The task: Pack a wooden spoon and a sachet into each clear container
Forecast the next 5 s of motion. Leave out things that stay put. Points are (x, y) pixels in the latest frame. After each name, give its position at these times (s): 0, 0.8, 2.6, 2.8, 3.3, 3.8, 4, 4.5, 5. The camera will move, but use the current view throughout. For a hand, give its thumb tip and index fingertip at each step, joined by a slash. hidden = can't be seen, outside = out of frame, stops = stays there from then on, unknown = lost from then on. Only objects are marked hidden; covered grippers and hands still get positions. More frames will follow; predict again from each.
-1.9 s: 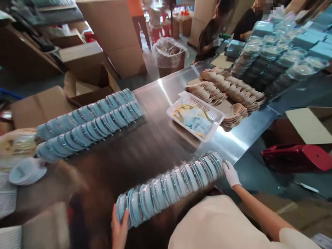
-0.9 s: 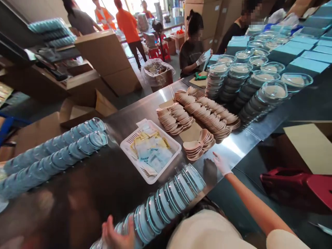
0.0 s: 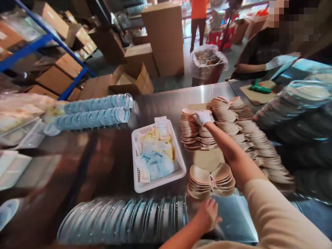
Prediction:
row of clear round containers: (124, 221) (124, 221) (124, 221) (124, 221) (124, 221) (119, 216) (120, 215) (122, 222) (119, 225)
stack of beige spoon-shaped pads: (199, 129) (205, 159) stops
beige spoon-shaped pad: hidden hidden (210, 222) outside outside outside hidden hidden hidden
small white sachet: hidden hidden hidden (193, 240) outside hidden hidden hidden hidden
beige spoon-shaped pad: hidden hidden hidden hidden hidden hidden hidden (202, 194) (205, 226)
right hand: (192, 117)/(196, 115) (195, 142)/(195, 139) (211, 240)/(216, 231) outside outside outside/(193, 246) (179, 224)/(181, 212) (198, 200)/(197, 200) (203, 244)/(206, 237)

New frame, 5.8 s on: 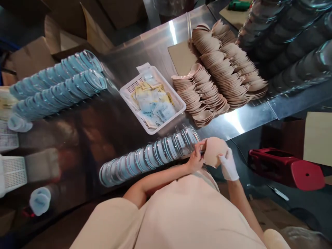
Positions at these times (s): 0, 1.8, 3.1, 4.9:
beige spoon-shaped pad: hidden (202, 140) (186, 151) hidden
left hand: (210, 156)/(204, 143) (159, 115)/(159, 118) (171, 153)/(174, 145) (163, 112)/(159, 112)
right hand: (218, 154)/(218, 148) (203, 148)/(204, 148) (186, 152)/(194, 141) (211, 112)/(215, 114)

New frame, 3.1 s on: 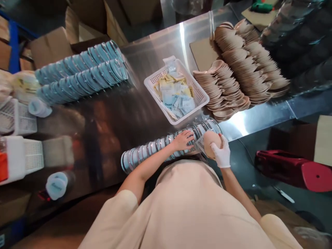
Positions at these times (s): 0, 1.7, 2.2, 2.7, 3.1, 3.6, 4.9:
beige spoon-shaped pad: hidden (240, 105) (195, 135) (186, 132) (201, 134) hidden hidden
small white sachet: hidden hidden (192, 122) (188, 124) (192, 136) hidden hidden
left hand: (193, 146)/(195, 138) (184, 106)/(180, 106) (197, 123)/(197, 128) unknown
right hand: (212, 144)/(219, 135) (236, 108)/(239, 110) (198, 147)/(199, 146) (186, 139)/(187, 134) (199, 133)/(204, 125) (187, 148)/(187, 140) (244, 127)/(243, 125)

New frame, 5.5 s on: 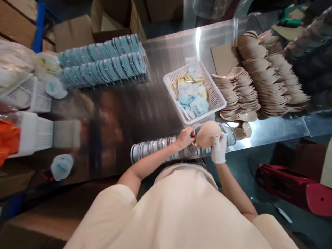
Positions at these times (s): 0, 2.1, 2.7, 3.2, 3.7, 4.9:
beige spoon-shaped pad: (242, 131) (264, 127) (273, 139) (262, 128) (188, 146) hidden
small white sachet: hidden hidden hidden (189, 109) (180, 141) hidden
left hand: (195, 138)/(194, 136) (185, 148)/(189, 141) (200, 111)/(193, 106) (193, 107)/(191, 109) (186, 147)/(179, 132) (174, 154)/(181, 142)
right hand: (213, 136)/(214, 133) (250, 134)/(249, 133) (260, 145)/(259, 143) (244, 139)/(245, 133) (188, 149)/(191, 143) (183, 156)/(181, 148)

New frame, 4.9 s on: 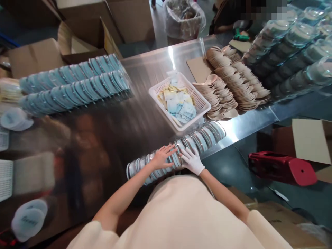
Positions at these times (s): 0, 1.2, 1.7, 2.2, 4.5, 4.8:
row of clear round containers: (176, 154) (197, 143) stops
beige spoon-shaped pad: hidden (233, 110) (210, 126) (181, 135) hidden hidden
beige spoon-shaped pad: hidden hidden hidden hidden (206, 141) (192, 162)
right hand: (182, 163)/(178, 155) (228, 115)/(226, 116) (217, 133)/(214, 133) (185, 135)/(186, 127) (208, 143)/(207, 139) (193, 157)/(191, 152)

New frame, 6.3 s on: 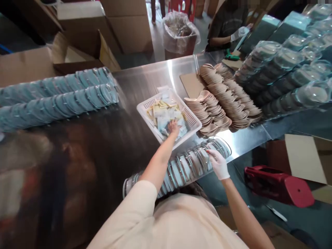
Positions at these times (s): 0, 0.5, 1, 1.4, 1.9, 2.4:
beige spoon-shaped pad: hidden (209, 128) (190, 171) (155, 187) hidden hidden
small white sachet: (174, 129) (180, 144) (177, 164) (151, 200) hidden hidden
left hand: (182, 124)/(177, 123) (178, 142)/(181, 146) (180, 169)/(173, 158) (145, 197)/(143, 172) (138, 198)/(142, 171) (173, 141)/(173, 139)
right hand: (209, 153)/(206, 151) (210, 120)/(212, 125) (184, 180)/(187, 172) (155, 189)/(158, 173) (141, 190)/(135, 182) (211, 123)/(212, 129)

